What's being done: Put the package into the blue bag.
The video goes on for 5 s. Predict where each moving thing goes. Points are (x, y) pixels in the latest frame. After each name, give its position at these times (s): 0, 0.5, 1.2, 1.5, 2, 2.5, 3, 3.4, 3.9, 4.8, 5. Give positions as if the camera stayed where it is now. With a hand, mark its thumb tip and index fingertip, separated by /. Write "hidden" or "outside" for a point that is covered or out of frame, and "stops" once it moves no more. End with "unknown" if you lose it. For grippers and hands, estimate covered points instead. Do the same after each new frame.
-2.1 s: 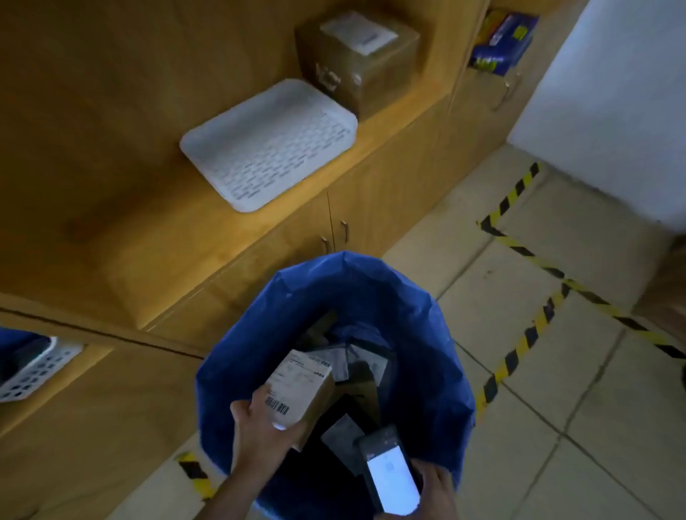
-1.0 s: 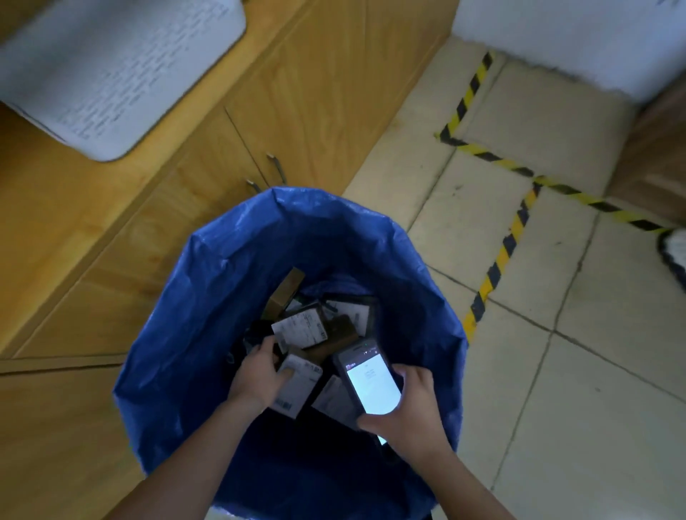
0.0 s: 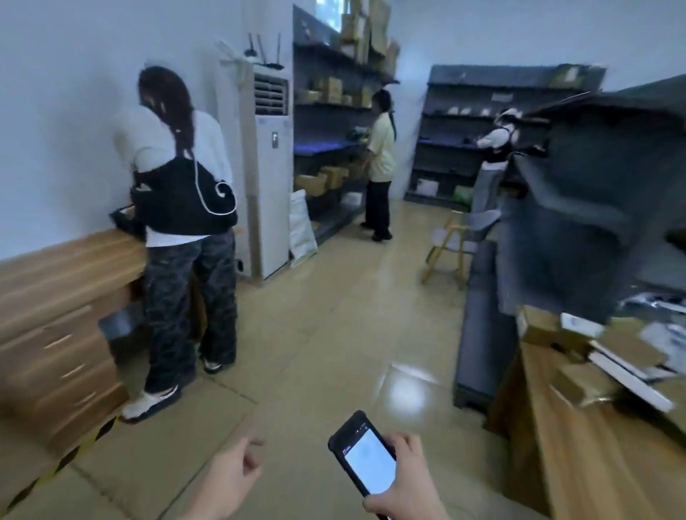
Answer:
black handheld barcode scanner: (368, 461) (568, 453) (643, 445) (640, 447) outside outside outside outside outside outside outside
small taped cardboard box with white label: (585, 384) (585, 384) (585, 384) (600, 391) (640, 475) (666, 500) (670, 499) (668, 486) (670, 461) outside outside
left hand: (253, 482)/(264, 453) (456, 423)/(467, 408) (613, 395)/(599, 370) (609, 402)/(599, 376) (637, 460)/(632, 444) (672, 501)/(662, 469) (653, 474)/(650, 457) (680, 516)/(665, 460) (639, 459)/(675, 428) (683, 482)/outside outside
right hand: (364, 496)/(376, 436) (560, 478)/(582, 449) (625, 443)/(671, 453) (621, 439)/(664, 457) (666, 519)/outside outside outside outside outside outside outside

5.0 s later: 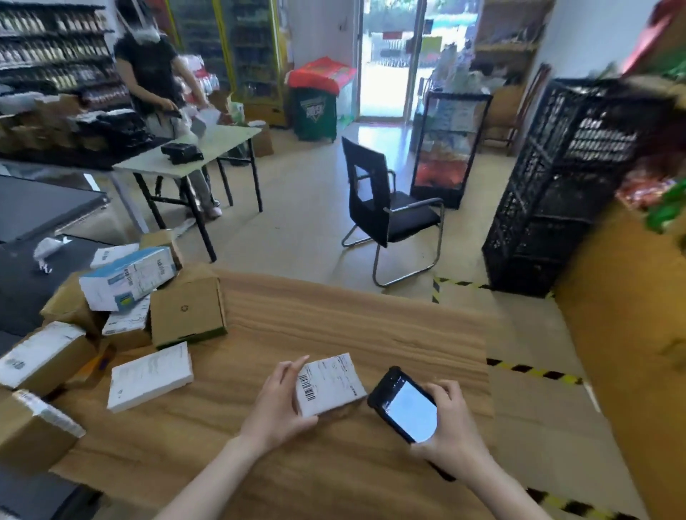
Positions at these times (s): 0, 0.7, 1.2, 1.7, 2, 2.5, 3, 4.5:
black handheld barcode scanner: (409, 413) outside hidden hidden hidden hidden hidden outside
small taped cardboard box with white label: (328, 385) outside hidden hidden hidden hidden hidden hidden
left hand: (317, 419)/(308, 355) outside unknown
right hand: (405, 447)/(419, 385) outside unknown

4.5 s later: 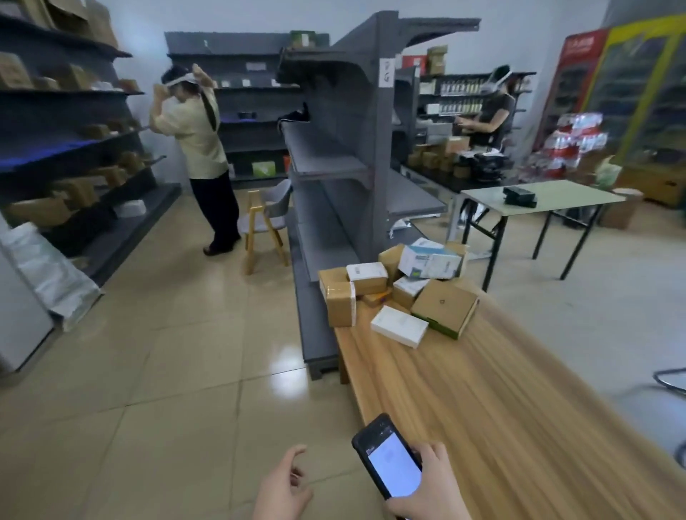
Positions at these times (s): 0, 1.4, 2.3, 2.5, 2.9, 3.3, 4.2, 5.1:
black handheld barcode scanner: (390, 461) (439, 343) (444, 351) (441, 350) (429, 342) (433, 338) (520, 488) hidden
flat white box: (400, 326) (409, 294) (407, 292) (406, 302) (406, 309) (402, 309) (470, 391) hidden
left hand: (309, 495)/(307, 447) (401, 337)/(408, 316) (399, 335)/(403, 304) (395, 342)/(399, 307) (386, 346)/(396, 314) (385, 339)/(399, 312) (436, 411)/(466, 375) unknown
right hand: (385, 495)/(403, 448) (428, 348)/(455, 341) (432, 355)/(462, 348) (430, 355)/(458, 347) (425, 357)/(440, 332) (440, 350)/(445, 327) (496, 489)/(555, 492) unknown

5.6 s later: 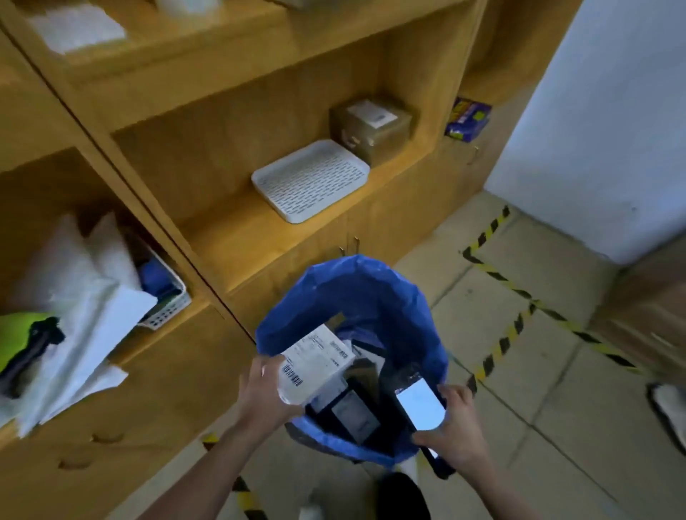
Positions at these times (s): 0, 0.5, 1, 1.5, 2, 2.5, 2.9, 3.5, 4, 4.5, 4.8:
black handheld barcode scanner: (421, 410) (383, 345) (372, 359) (383, 351) (505, 438) outside hidden hidden hidden hidden hidden
flat white box: (313, 365) (317, 344) (315, 366) (319, 358) stops
left hand: (309, 407)/(285, 355) (338, 359)/(309, 356) (346, 381)/(311, 370) (325, 366)/(310, 352) (380, 358)/(387, 335) outside unknown
right hand: (410, 436)/(432, 389) (383, 360)/(389, 336) (374, 373)/(376, 350) (377, 369)/(391, 341) (482, 463)/(525, 428) outside unknown

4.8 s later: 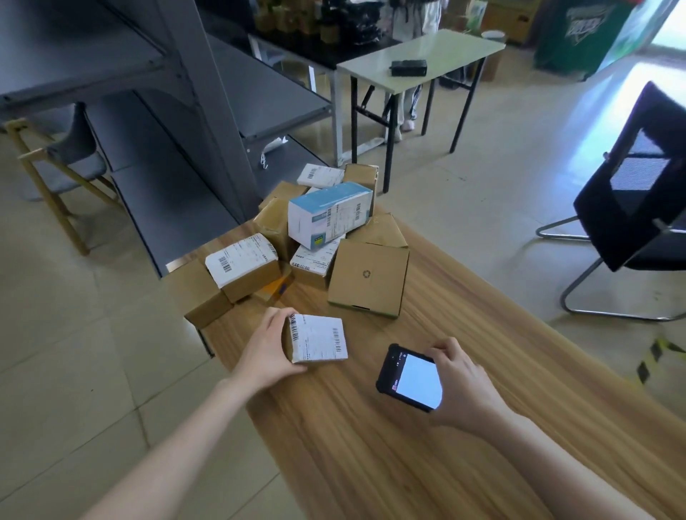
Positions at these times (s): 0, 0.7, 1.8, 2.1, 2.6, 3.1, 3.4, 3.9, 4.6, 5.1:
black handheld barcode scanner: (416, 381) (439, 400) outside hidden hidden hidden hidden hidden hidden hidden
taped brown box with barcode label: (315, 339) (335, 360) outside hidden hidden hidden hidden hidden hidden hidden
left hand: (312, 369)/(299, 315) (332, 388)/(321, 330) outside outside unknown
right hand: (421, 412)/(422, 349) (449, 441)/(446, 366) outside unknown

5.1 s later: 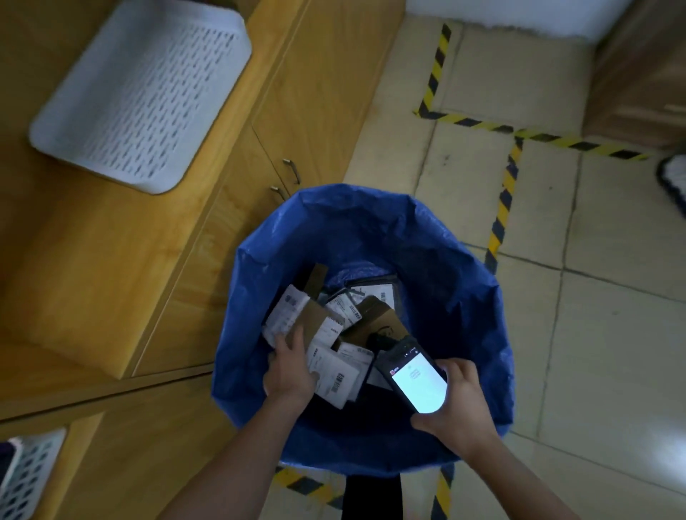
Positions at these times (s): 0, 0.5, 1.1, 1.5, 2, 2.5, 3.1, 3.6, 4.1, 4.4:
black handheld barcode scanner: (417, 383) outside hidden hidden hidden hidden hidden hidden hidden hidden
left hand: (315, 371)/(297, 321) (475, 426)/(467, 400) outside unknown
right hand: (412, 418)/(431, 364) outside unknown

